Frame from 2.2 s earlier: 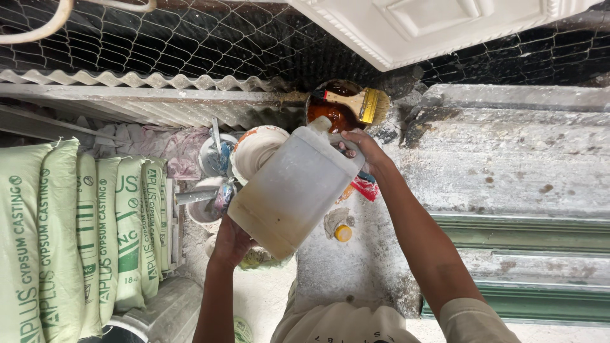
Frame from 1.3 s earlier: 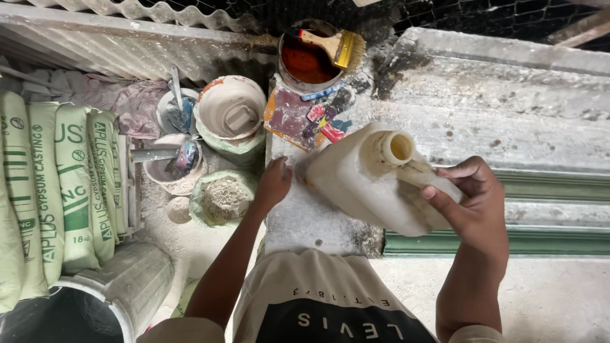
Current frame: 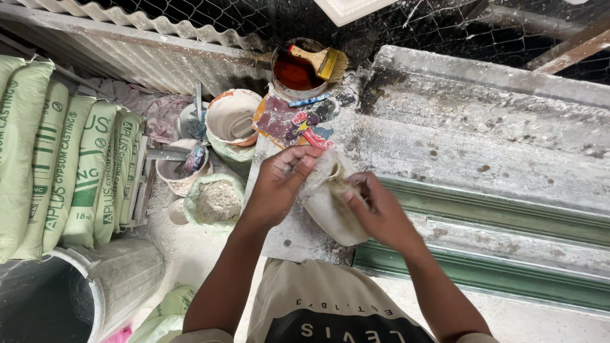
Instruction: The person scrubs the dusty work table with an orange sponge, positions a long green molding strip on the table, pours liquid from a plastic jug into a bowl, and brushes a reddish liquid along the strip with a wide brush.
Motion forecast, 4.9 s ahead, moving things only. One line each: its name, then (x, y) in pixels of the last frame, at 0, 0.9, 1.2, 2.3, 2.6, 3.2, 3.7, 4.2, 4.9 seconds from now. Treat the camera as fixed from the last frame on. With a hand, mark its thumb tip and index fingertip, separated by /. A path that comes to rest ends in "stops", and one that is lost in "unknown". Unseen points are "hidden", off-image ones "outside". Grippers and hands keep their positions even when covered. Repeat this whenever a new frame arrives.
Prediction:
yellow jug cap: hidden hidden hidden (274, 142) (332, 165) (332, 168) (331, 166) (330, 167) (325, 167)
small clear plastic sheet: (315, 173) (327, 168) (325, 171) (324, 169) hidden hidden hidden hidden hidden
left hand: (313, 160)/(322, 155) (308, 153)/(312, 145) (299, 155)/(304, 143) (279, 159)/(273, 136) (326, 181)/(338, 146) (316, 178)/(318, 165) (327, 188)/(317, 161) (329, 187)/(315, 163) (321, 186)/(317, 163)
right hand: (348, 194)/(347, 186) (337, 150)/(332, 149) (338, 153)/(325, 152) (346, 174)/(337, 149) (330, 180)/(321, 151) (335, 170)/(321, 158) stops

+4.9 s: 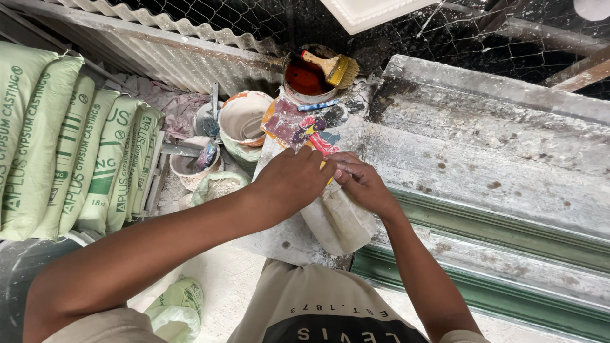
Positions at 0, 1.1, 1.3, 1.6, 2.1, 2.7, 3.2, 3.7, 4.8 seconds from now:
translucent plastic jug: (338, 216) (338, 220) (334, 221) (339, 222) (332, 222) (332, 224) (338, 229) (336, 225) (133, 211)
yellow jug cap: (326, 171) hidden hidden hidden (328, 175) hidden hidden (345, 174) (132, 180)
left hand: (322, 191)/(320, 167) (345, 183)/(324, 171) (332, 194)/(322, 171) (347, 187)/(321, 173) (335, 195)/(328, 172) (337, 187)/(322, 175) (351, 188)/(332, 175) (354, 191)/(345, 166) (138, 215)/(125, 211)
right hand: (334, 175)/(323, 166) (339, 178)/(330, 168) (337, 177)/(328, 171) (337, 180)/(330, 171) (340, 176)/(332, 170) (338, 177)/(331, 172) (348, 182)/(340, 175) (359, 179)/(351, 173) (233, 219)/(230, 210)

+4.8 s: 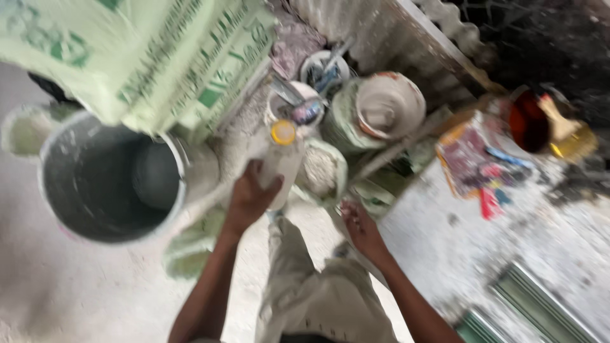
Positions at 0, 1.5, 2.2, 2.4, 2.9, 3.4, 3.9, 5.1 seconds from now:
translucent plastic jug: (276, 170) (254, 112) stops
yellow jug cap: (283, 132) (255, 94) stops
wide wooden-handled brush: (564, 131) (564, 131) (564, 131) (564, 131) (553, 129) (563, 102) (601, 114) (565, 276)
left hand: (281, 178)/(264, 162) (336, 189)/(345, 168) (470, 180)/(475, 170) (467, 183)/(475, 176) (550, 113)/(520, 103) (538, 111)/(530, 100) (561, 122)/(569, 111) (537, 246)/(539, 236)
right hand: (346, 214)/(344, 202) (342, 174)/(324, 163) (489, 278)/(472, 262) (492, 275)/(475, 260) (472, 251)/(458, 240) (477, 263)/(462, 251) (477, 269)/(463, 256) outside

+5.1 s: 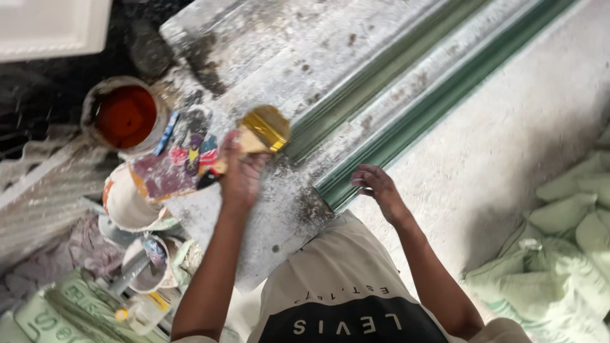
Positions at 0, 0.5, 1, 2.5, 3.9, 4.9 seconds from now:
wide wooden-handled brush: (250, 141) (410, 162) outside outside outside outside
left hand: (234, 141)/(231, 130) (392, 178)/(403, 168) (560, 59)/(582, 52) outside outside outside
right hand: (368, 174)/(360, 168) (432, 194)/(419, 184) (547, 159)/(527, 151) outside outside outside

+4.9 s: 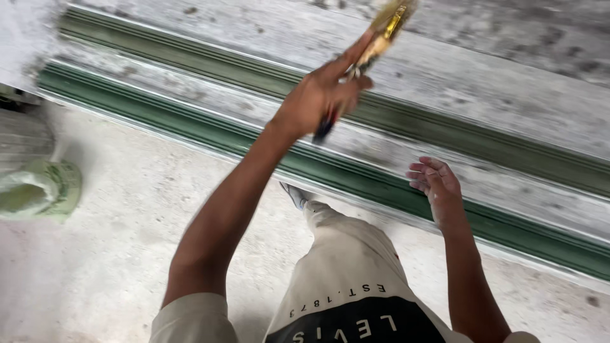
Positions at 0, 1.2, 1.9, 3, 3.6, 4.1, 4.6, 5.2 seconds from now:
wide wooden-handled brush: (370, 55) (68, 6) (79, 53) (129, 117) (280, 166) (409, 209) (552, 266) outside
left hand: (352, 92)/(360, 82) (67, 25)/(77, 19) (68, 42)/(96, 36) (121, 125)/(140, 120) (274, 174)/(277, 162) (402, 217)/(407, 204) (547, 273)/(554, 262) outside
right hand: (428, 170)/(420, 162) (178, 141)/(192, 134) (149, 190)/(167, 184) (121, 179)/(139, 176) (223, 230)/(235, 224) (340, 260)/(347, 254) (463, 296)/(467, 288) outside

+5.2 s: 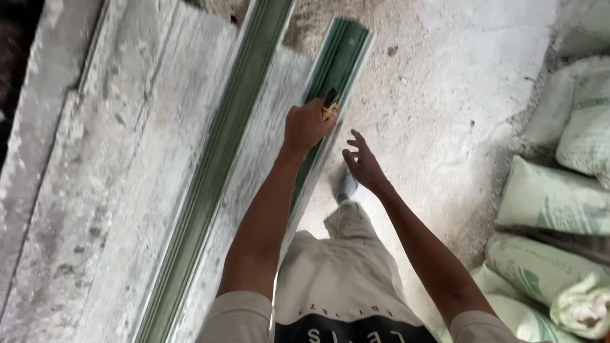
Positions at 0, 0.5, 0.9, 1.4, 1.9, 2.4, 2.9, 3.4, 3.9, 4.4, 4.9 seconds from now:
wide wooden-handled brush: (329, 109) (370, 7) (314, 61) (264, 186) outside outside outside outside outside outside outside
left hand: (336, 113)/(327, 103) (380, 7)/(367, 4) (325, 52)/(318, 48) (268, 183)/(259, 176) (194, 342)/(190, 341) outside outside outside outside outside outside
right hand: (342, 152)/(354, 130) (330, 140)/(350, 103) (335, 134)/(353, 95) (357, 120)/(356, 94) (256, 296)/(250, 294) outside outside outside outside outside outside/(314, 335)

